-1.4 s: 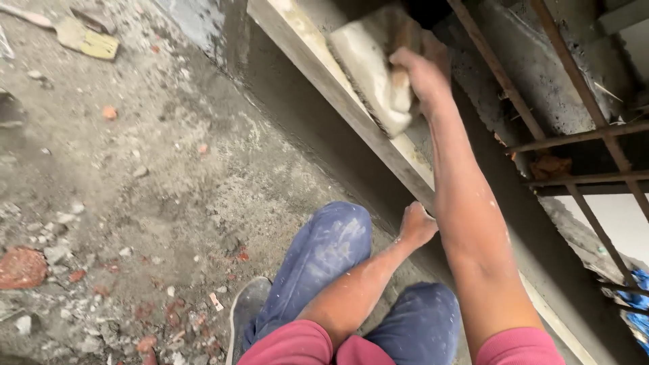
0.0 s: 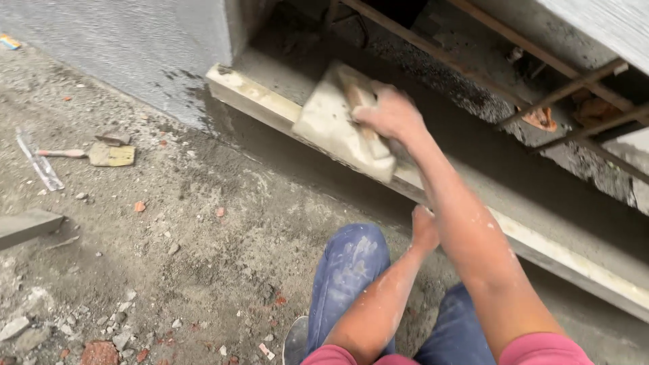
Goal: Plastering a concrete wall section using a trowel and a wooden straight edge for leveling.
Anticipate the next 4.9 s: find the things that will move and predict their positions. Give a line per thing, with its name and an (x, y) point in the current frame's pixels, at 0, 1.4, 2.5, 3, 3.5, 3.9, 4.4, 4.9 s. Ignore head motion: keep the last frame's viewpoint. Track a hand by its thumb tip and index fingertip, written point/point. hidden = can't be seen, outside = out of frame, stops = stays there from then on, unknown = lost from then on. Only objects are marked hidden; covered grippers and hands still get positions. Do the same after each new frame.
white plastering float with wooden handle: (348, 120) (396, 118) (368, 116) (283, 66) (322, 123) (260, 106) (294, 59) (283, 89)
left hand: (457, 211)/(446, 219) (431, 220)/(421, 226) (450, 207)/(437, 211) (442, 201)/(439, 200) (385, 162)/(379, 160) (416, 192)/(410, 189) (380, 233)/(376, 226) (384, 237)/(381, 229)
right hand: (358, 118)/(373, 98) (404, 120)/(414, 100) (377, 117)/(395, 92) (297, 56)/(312, 32) (323, 115)/(335, 88) (273, 100)/(278, 65) (308, 55)/(324, 39) (297, 87)/(304, 51)

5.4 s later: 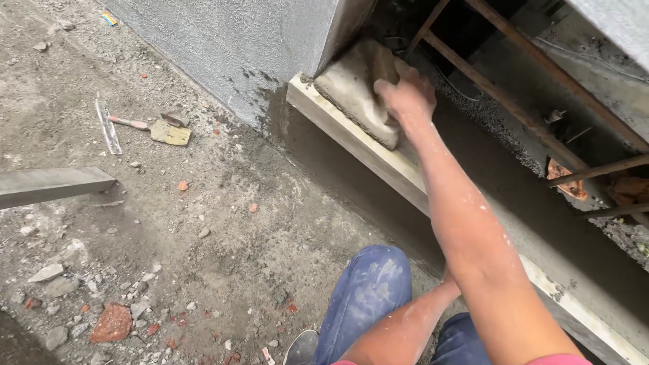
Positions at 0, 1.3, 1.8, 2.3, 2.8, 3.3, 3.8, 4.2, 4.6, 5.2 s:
white plastering float with wooden handle: (361, 91) (370, 100) (376, 150) outside outside outside outside outside outside hidden
steel trowel with orange handle: hidden hidden hidden hidden outside outside outside outside outside (491, 275)
left hand: (488, 259)/(479, 250) (495, 266)/(488, 266) (483, 263)/(472, 270) (494, 279)/(477, 265) (469, 277)/(453, 264) (480, 293)/(470, 284) (470, 291)/(463, 289) (464, 291)/(453, 288) (462, 290)/(456, 283) (483, 266)/(470, 262)
right hand: (381, 86)/(396, 62) (382, 98)/(406, 56) (394, 161)/(402, 111) outside outside outside outside outside outside (541, 327)/(531, 317)

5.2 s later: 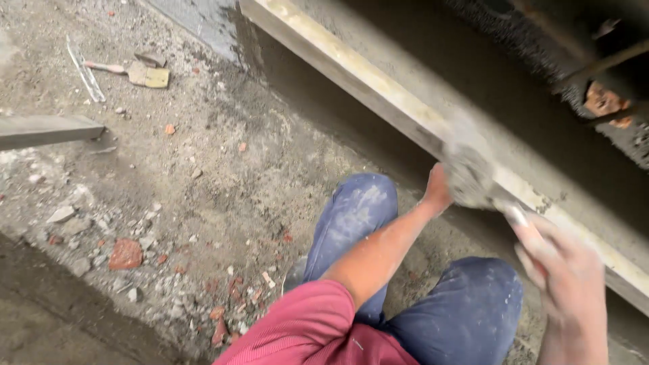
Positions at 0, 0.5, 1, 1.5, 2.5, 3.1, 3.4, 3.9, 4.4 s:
steel trowel with orange handle: (481, 185) outside (408, 3) (463, 58) (353, 38) (313, 16) outside outside outside
left hand: (480, 179)/(467, 177) (477, 179)/(458, 184) (483, 180)/(454, 189) (485, 176)/(449, 184) (485, 175)/(450, 184) (484, 172)/(453, 179) (489, 171)/(454, 178) (493, 166)/(460, 175) (496, 160)/(464, 170)
right hand: (521, 229)/(515, 222) (431, 25)/outside (430, 20)/(436, 6) (482, 72)/(489, 63) (385, 33)/(389, 24) (353, 4)/outside outside outside outside

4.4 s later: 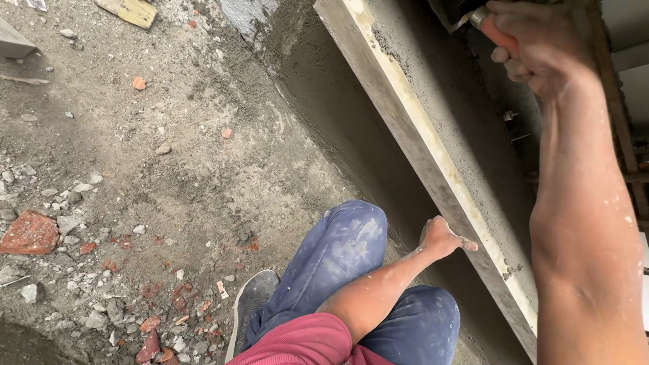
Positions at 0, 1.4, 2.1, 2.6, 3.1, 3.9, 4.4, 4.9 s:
steel trowel with orange handle: (462, 14) (399, 63) (438, 121) (444, 122) (431, 64) (453, 139) (489, 216) (441, 93)
left hand: (476, 246)/(446, 245) (468, 243)/(438, 241) (467, 240)/(435, 238) (466, 241)/(434, 238) (467, 243)/(434, 240) (460, 247)/(435, 243) (455, 245)/(438, 245) (452, 234)/(431, 241)
right hand: (503, 17)/(495, 11) (438, 93)/(435, 76) (471, 153)/(473, 137) (480, 170)/(484, 153) (472, 97)/(471, 79) (478, 176)/(478, 164) (506, 253)/(510, 247) (459, 119)/(458, 112)

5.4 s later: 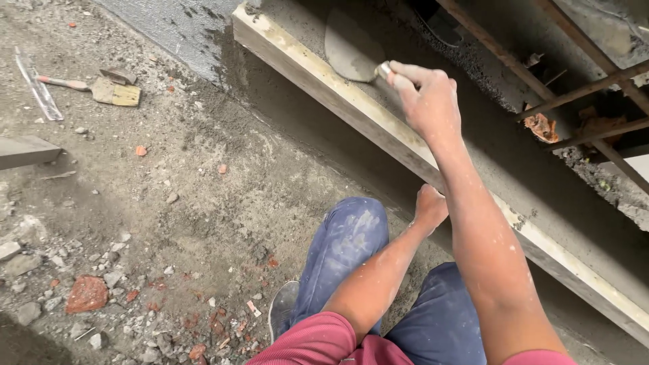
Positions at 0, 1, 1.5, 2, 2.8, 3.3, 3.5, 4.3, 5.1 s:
steel trowel with orange handle: (360, 54) (437, 101) (397, 85) (433, 54) (407, 74) (437, 72) (458, 77) (425, 43) (406, 55)
left hand: (461, 194)/(443, 207) (476, 209)/(456, 206) (472, 208)/(444, 212) (484, 206)/(450, 210) (496, 203)/(461, 209) (491, 202)/(461, 209) (490, 200)/(463, 205) (491, 204)/(462, 208) (488, 205)/(460, 212)
right hand: (391, 73)/(392, 62) (458, 120)/(463, 114) (432, 105)/(431, 96) (461, 65)/(467, 55) (465, 86)/(457, 74) (496, 81)/(492, 73) (520, 87)/(516, 81) (479, 51)/(473, 44) (470, 40)/(459, 36)

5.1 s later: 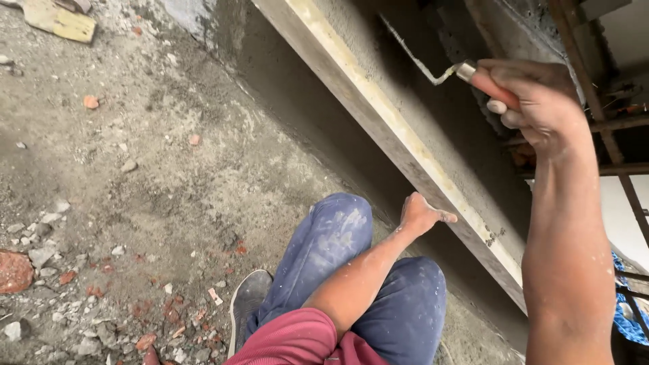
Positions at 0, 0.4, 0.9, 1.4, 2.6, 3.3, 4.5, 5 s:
steel trowel with orange handle: (431, 63) (426, 31) (410, 15) outside outside (372, 59) outside outside
left hand: (455, 217)/(428, 219) (456, 217)/(427, 219) (453, 215)/(424, 214) (456, 214)/(425, 215) (454, 208)/(424, 208) (441, 212)/(436, 206) (396, 217)/(385, 213) (394, 210)/(386, 200)
right hand: (497, 67)/(485, 58) (476, 46)/(468, 38) (460, 35)/(447, 30) (434, 17)/(424, 14) outside (391, 102)/(386, 76) outside outside

